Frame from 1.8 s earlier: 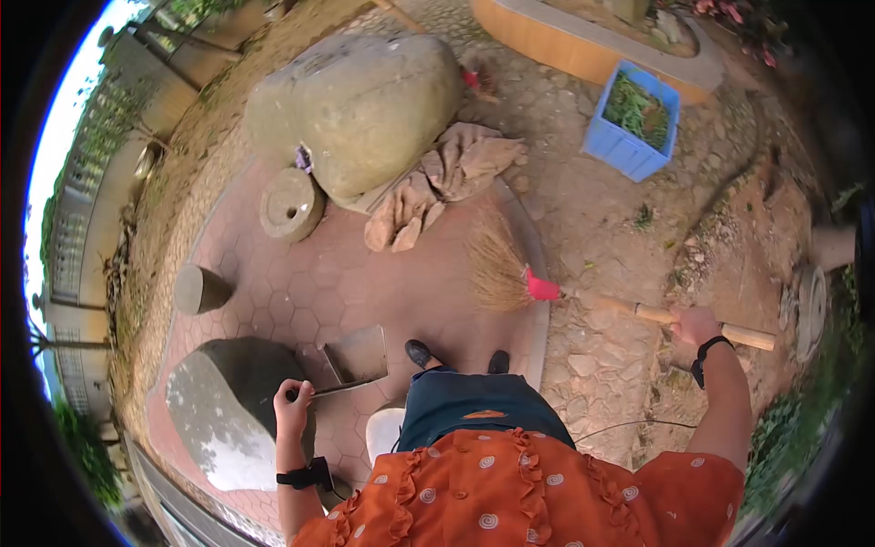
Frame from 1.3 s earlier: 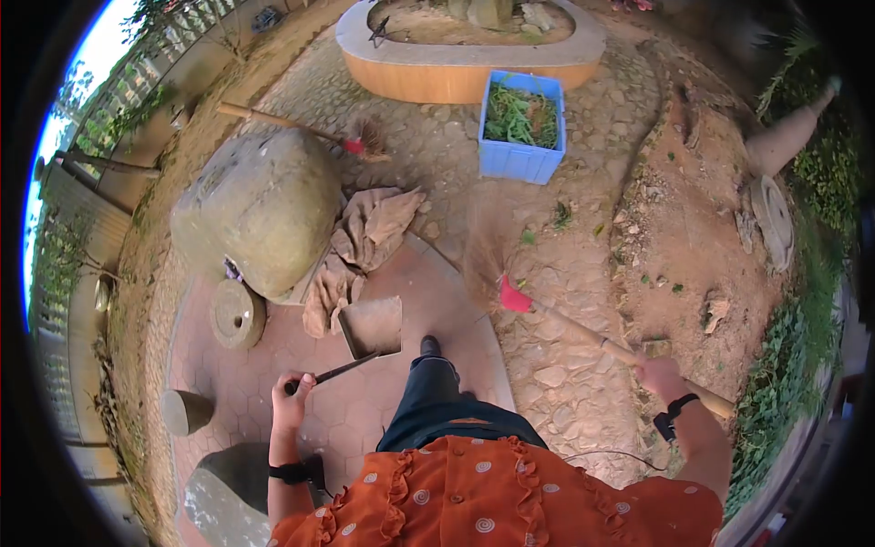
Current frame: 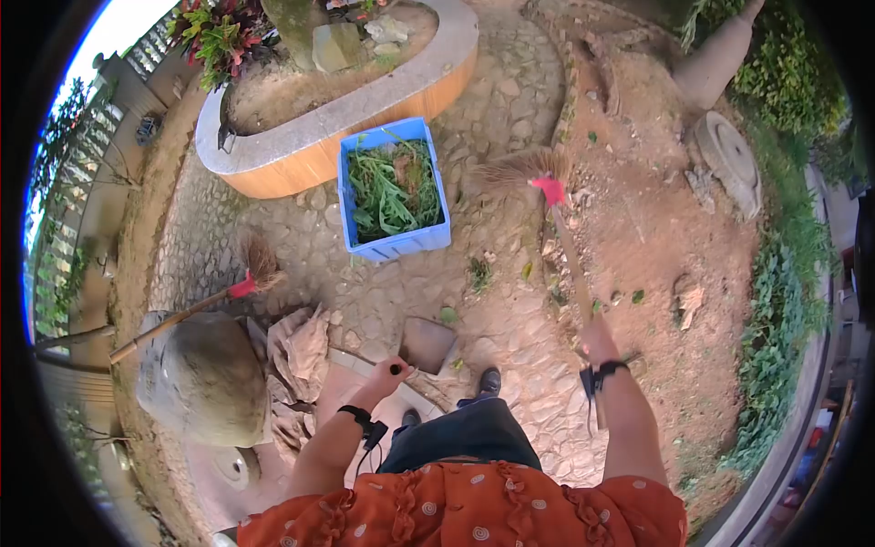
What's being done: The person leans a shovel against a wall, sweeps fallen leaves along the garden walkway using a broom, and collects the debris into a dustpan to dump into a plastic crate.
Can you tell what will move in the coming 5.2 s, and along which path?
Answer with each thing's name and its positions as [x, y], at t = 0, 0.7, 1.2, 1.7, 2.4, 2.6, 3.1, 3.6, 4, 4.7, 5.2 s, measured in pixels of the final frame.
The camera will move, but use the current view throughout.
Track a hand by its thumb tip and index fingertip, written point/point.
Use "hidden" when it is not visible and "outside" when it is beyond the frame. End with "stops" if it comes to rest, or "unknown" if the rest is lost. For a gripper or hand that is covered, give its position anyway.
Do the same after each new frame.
straw broom with pink collar and bamboo handle: [555, 211] [534, 359] [464, 420] [524, 355] [531, 385] [535, 393] [477, 434] [457, 421] [438, 400] [536, 346] [550, 374]
long-handled metal dustpan: [425, 345] [421, 356] [404, 371] [405, 364] [411, 362] [415, 363] [411, 373] [390, 365] [384, 370] [468, 417] [491, 442]
clump of green leaves: [480, 273] [449, 325] [442, 336] [434, 348] [434, 348] [434, 348] [419, 355] [403, 362] [395, 366] [465, 405] [488, 422]
left hand: [413, 367]/[406, 366] [420, 356]/[414, 355] [419, 365]/[412, 359] [400, 370]/[392, 367] [404, 374]/[396, 372] [405, 371]/[397, 370] [402, 364]/[394, 362] [392, 380]/[384, 375] [378, 381]/[371, 378] [452, 435]/[450, 441] [497, 441]/[491, 445]
right hand: [579, 331]/[588, 322] [533, 493]/[549, 488] [466, 540]/[482, 534] [506, 495]/[521, 492] [540, 518]/[555, 512] [508, 508]/[521, 505] outside [457, 540]/[459, 535] [482, 538]/[487, 529] [647, 384]/[648, 373] [654, 412]/[655, 393]

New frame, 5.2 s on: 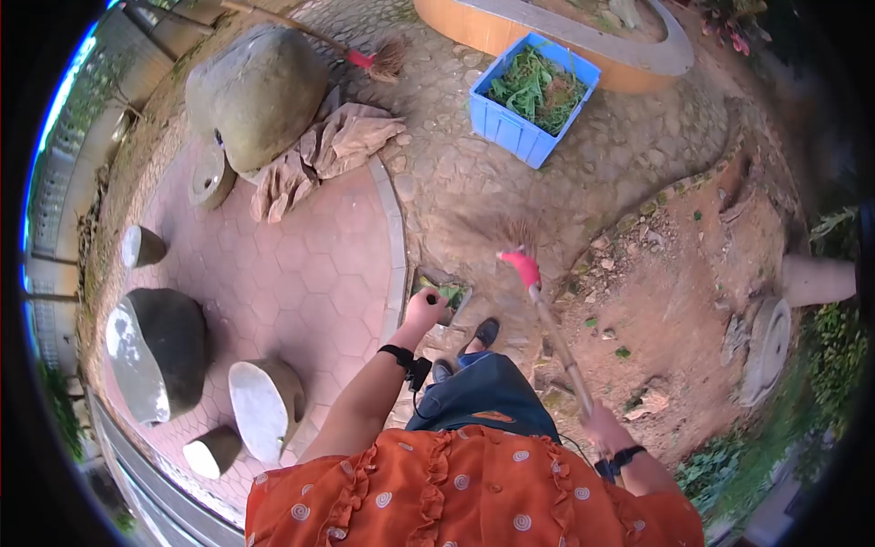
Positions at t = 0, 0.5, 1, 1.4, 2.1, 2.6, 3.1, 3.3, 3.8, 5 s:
straw broom with pink collar and bamboo handle: [536, 294] [537, 335] [520, 355] [529, 309] [488, 365] [517, 373] [528, 459] [517, 424] [403, 424] [479, 522]
long-handled metal dustpan: [440, 294] [419, 323] [429, 348] [433, 358] [420, 416] [405, 438] [417, 448] [423, 454] [417, 491] [395, 527]
clump of green leaves: [446, 293] [437, 318] [445, 341] [440, 342] [432, 395] [428, 405] [431, 417] [432, 422] [424, 464] hidden
left hand: [447, 297]/[437, 298] [430, 342]/[422, 344] [433, 344]/[426, 347] [426, 377]/[420, 383] [421, 425]/[415, 427] [418, 451]/[412, 450] [418, 449]/[411, 450] [416, 475]/[412, 476] [404, 507]/[402, 510] [398, 537]/[397, 524]
right hand: [581, 416]/[594, 403] [593, 466]/[602, 459] [594, 458]/[605, 447] [620, 412]/[624, 399] [604, 415]/[610, 398] [567, 471]/[577, 464] [598, 538]/[605, 531] [604, 503]/[610, 495] [492, 463]/[501, 453] outside

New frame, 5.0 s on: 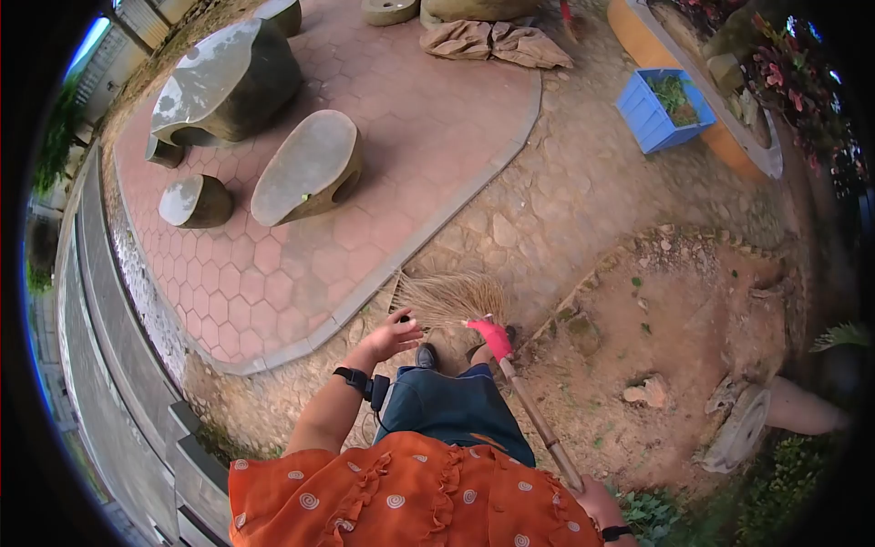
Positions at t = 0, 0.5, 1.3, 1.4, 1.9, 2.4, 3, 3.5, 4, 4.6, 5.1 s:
straw broom with pink collar and bamboo handle: [506, 365] [607, 318] [710, 231] [714, 229] [748, 197] [746, 93] outside outside outside outside outside
long-handled metal dustpan: [414, 304] [475, 288] [703, 49] [709, 47] [718, 64] [708, 23] outside outside outside outside outside
clump of green leaves: hidden [447, 295] [644, 72] [654, 66] [671, 102] [671, 102] [671, 102] hidden hidden hidden hidden
left hand: [413, 313]/[411, 309] [450, 296]/[446, 299] [677, 83]/[674, 82] [687, 83]/[683, 81] [690, 89]/[685, 79] [680, 30]/[671, 28] outside outside outside outside outside
right hand: [566, 488]/[580, 481] [612, 463]/[616, 463] [666, 314]/[667, 323] [669, 303]/[669, 313] [717, 241]/[716, 250] [739, 135]/[739, 141] [692, 32]/[693, 38] [677, 6]/[677, 12] outside outside outside

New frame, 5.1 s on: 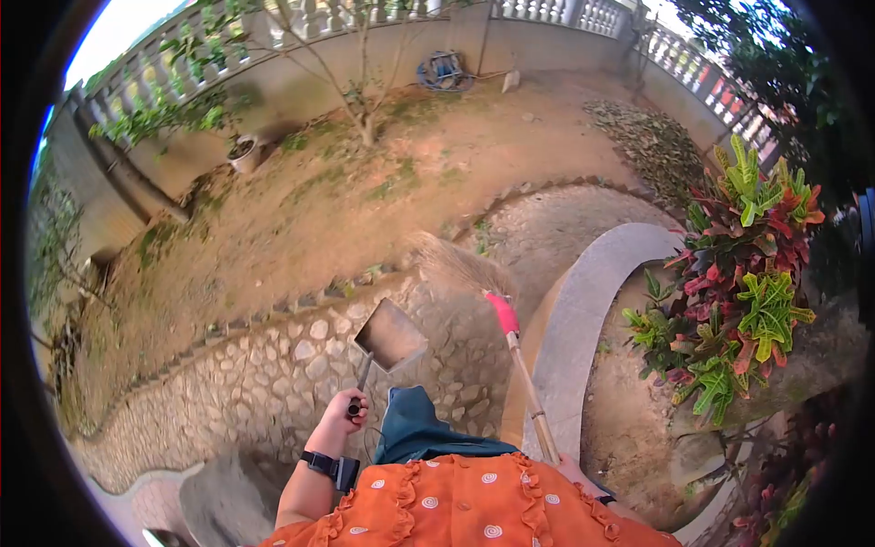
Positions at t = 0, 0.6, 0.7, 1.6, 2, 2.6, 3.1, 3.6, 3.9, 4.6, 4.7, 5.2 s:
straw broom with pink collar and bamboo handle: [513, 339] [534, 219] [529, 220] [542, 230] [515, 267] [537, 254] [473, 323] [493, 302] [401, 347] [408, 341] [378, 361] [385, 392]
long-handled metal dustpan: [388, 336] [463, 224] [466, 221] [465, 228] [455, 246] [450, 253] [419, 267] [381, 273] [369, 281] [323, 308] [322, 312] [304, 311]
small bunch of yellow-green leaves: [483, 239] [483, 239] [483, 239] [483, 239] [483, 239] [420, 298] [397, 308] [374, 317] [371, 327] [330, 334] [328, 339] [322, 338]
left hand: [362, 390]/[361, 395] [446, 234]/[443, 235] [453, 228]/[450, 229] [452, 231]/[449, 232] [443, 238]/[440, 237] [420, 247]/[416, 249] [399, 251]/[397, 253] [363, 269]/[359, 271] [360, 272]/[357, 273] [302, 298]/[299, 299] [301, 299]/[297, 300] [276, 303]/[273, 304]
right hand: [542, 457]/[548, 457] [526, 283]/[529, 290] [521, 278]/[525, 286] [536, 302]/[541, 308] [525, 344]/[535, 349] [529, 332]/[534, 335] [493, 426]/[504, 428] [449, 385]/[453, 390] [361, 448]/[376, 456] [371, 440]/[382, 444] [351, 464]/[365, 469] [311, 480]/[320, 486]

